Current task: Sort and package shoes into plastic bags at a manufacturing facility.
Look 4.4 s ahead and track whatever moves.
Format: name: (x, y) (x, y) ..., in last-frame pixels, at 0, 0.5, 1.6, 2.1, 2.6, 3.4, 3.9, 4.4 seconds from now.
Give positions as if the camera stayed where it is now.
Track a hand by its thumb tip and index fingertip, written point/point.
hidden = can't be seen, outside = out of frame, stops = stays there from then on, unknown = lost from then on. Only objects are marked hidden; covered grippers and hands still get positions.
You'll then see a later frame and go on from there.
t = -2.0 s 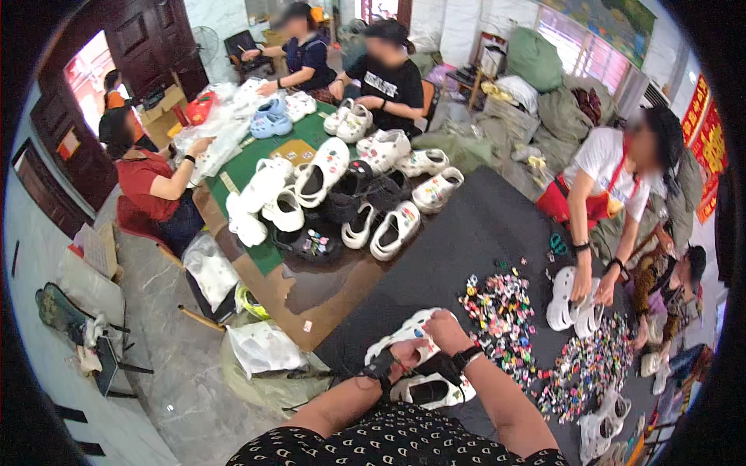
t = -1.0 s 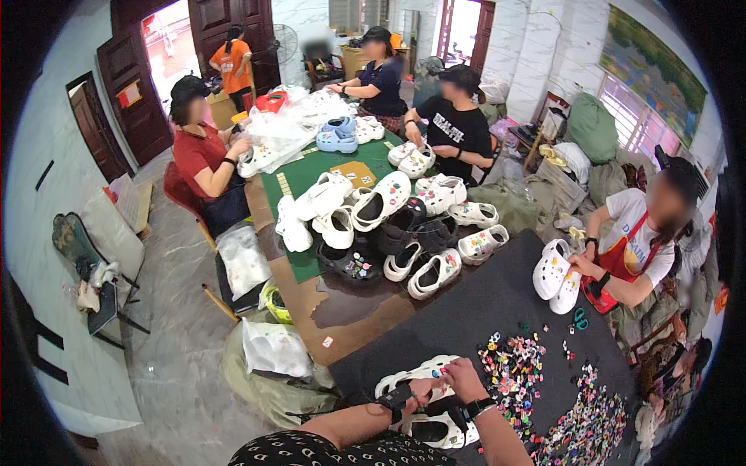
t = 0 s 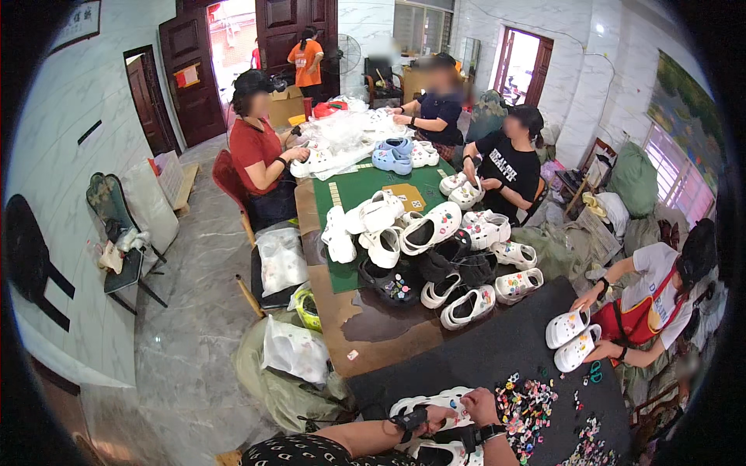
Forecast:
white clog with charms: (434, 408) (444, 408) (431, 410) (446, 414) (448, 417) (441, 414) (435, 403) (407, 340)
white clog with charms: (449, 454) (449, 454) (454, 462) (450, 462) (452, 463) (437, 458) (433, 447) (413, 385)
left hand: (459, 413)/(452, 419) (460, 400)/(464, 394) (434, 393)/(423, 410) (444, 410)/(438, 419) (429, 451)/(425, 425) (415, 432)/(414, 426) (409, 418)/(408, 415) (384, 366)/(379, 359)
right hand: (463, 401)/(465, 399) (486, 390)/(485, 397) (455, 463)/(486, 454) outside/(484, 452) outside/(484, 454) outside/(479, 453) (454, 459)/(480, 446) (438, 436)/(464, 420)

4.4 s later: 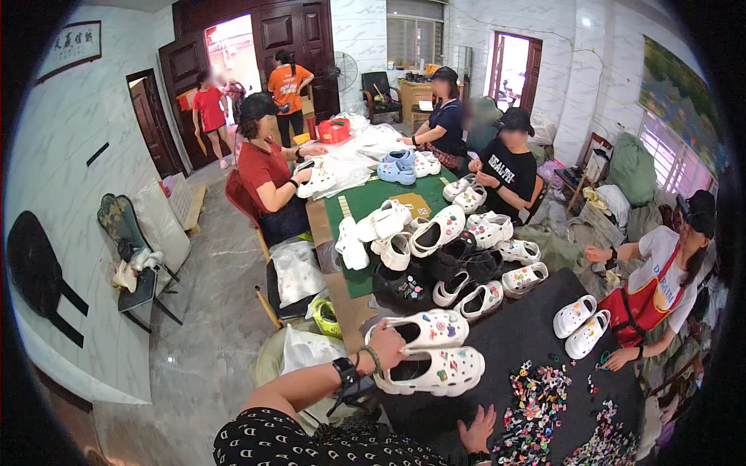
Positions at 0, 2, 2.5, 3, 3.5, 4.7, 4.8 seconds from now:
white clog with charms: (422, 331) (409, 219) stops
white clog with charms: (431, 370) (435, 207) (442, 209) stops
left hand: (402, 358)/(397, 351) (440, 223)/(425, 208) (418, 359)/(422, 352) (332, 382)/(332, 377) (298, 370)/(298, 371) (301, 278)/(295, 265) (300, 279)/(296, 267)

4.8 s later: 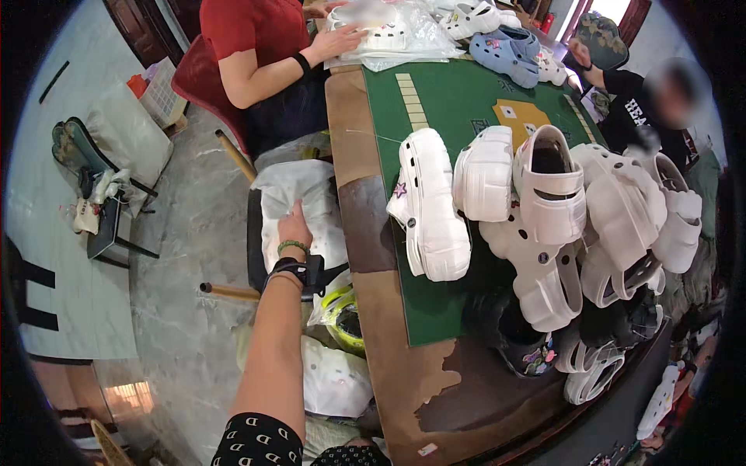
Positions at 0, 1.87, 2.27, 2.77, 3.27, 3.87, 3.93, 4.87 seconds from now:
white plastic bag of white clogs: (301, 212) (185, 414) hidden hidden outside outside stops
pair of lime green clogs: (345, 319) (311, 398) outside hidden outside outside outside hidden
clear plastic bag: (338, 312) (300, 392) outside hidden outside outside outside hidden
left hand: (305, 225)/(299, 201) (275, 391)/(271, 393) outside unknown

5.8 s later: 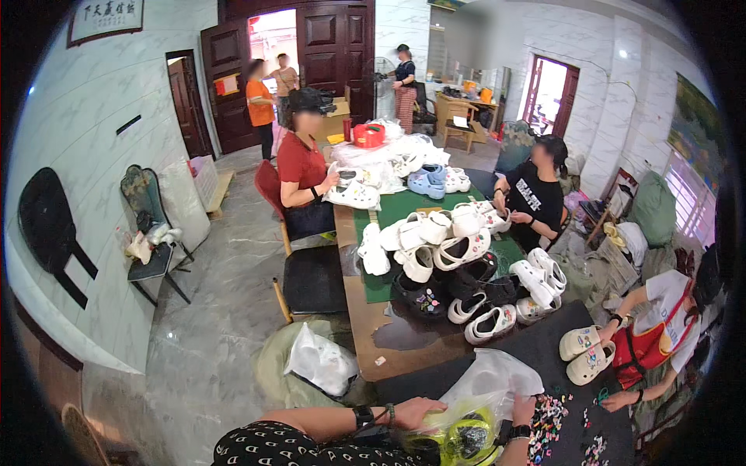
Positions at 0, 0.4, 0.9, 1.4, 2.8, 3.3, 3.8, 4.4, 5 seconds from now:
white plastic bag of white clogs: (495, 382) (540, 395) hidden hidden outside stops
pair of lime green clogs: (460, 436) (456, 434) (473, 425) (472, 420) (467, 423) (471, 426) (476, 429) (470, 435) (470, 421)
clear plastic bag: (458, 429) (455, 426) (470, 413) (467, 410) (464, 417) (471, 415) (479, 421) outside outside
left hand: (436, 431)/(445, 408) (434, 420)/(444, 398) (447, 406)/(451, 398) (439, 403)/(438, 398) (435, 416)/(460, 402) (464, 411)/(464, 407) (457, 417)/(462, 411) (444, 421)/(456, 417) (440, 414)/(449, 408)
right hand: (516, 396)/(526, 395) (558, 428)/(562, 425) (564, 456)/(571, 452) (539, 448)/(545, 443) (492, 446)/(487, 448) (495, 454)/(500, 447) (523, 455)/(516, 462) outside unknown

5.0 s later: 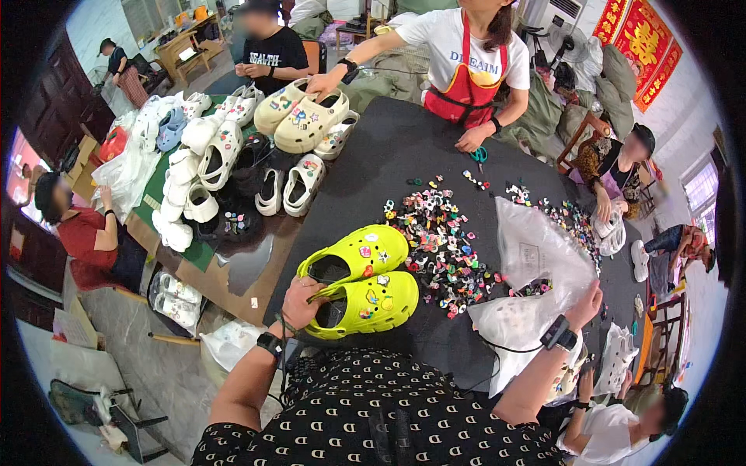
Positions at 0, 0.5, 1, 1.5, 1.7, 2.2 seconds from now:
pair of lime green clogs: (356, 282) (368, 288) (361, 287) (360, 289) (344, 296) (349, 284)
clear plastic bag: (542, 250) (539, 235) (406, 186) (299, 278) (273, 267) (177, 180)
left hand: (325, 299)/(326, 288) (343, 302)/(341, 291) (334, 300)/(329, 282) (320, 308)/(325, 305) (282, 299)/(281, 298) (155, 219)/(145, 208)
right hand: (593, 281)/(586, 285) (568, 260)/(564, 255) (434, 277)/(430, 270) (347, 334)/(324, 332) (341, 327)/(324, 317) (366, 304)/(362, 298)

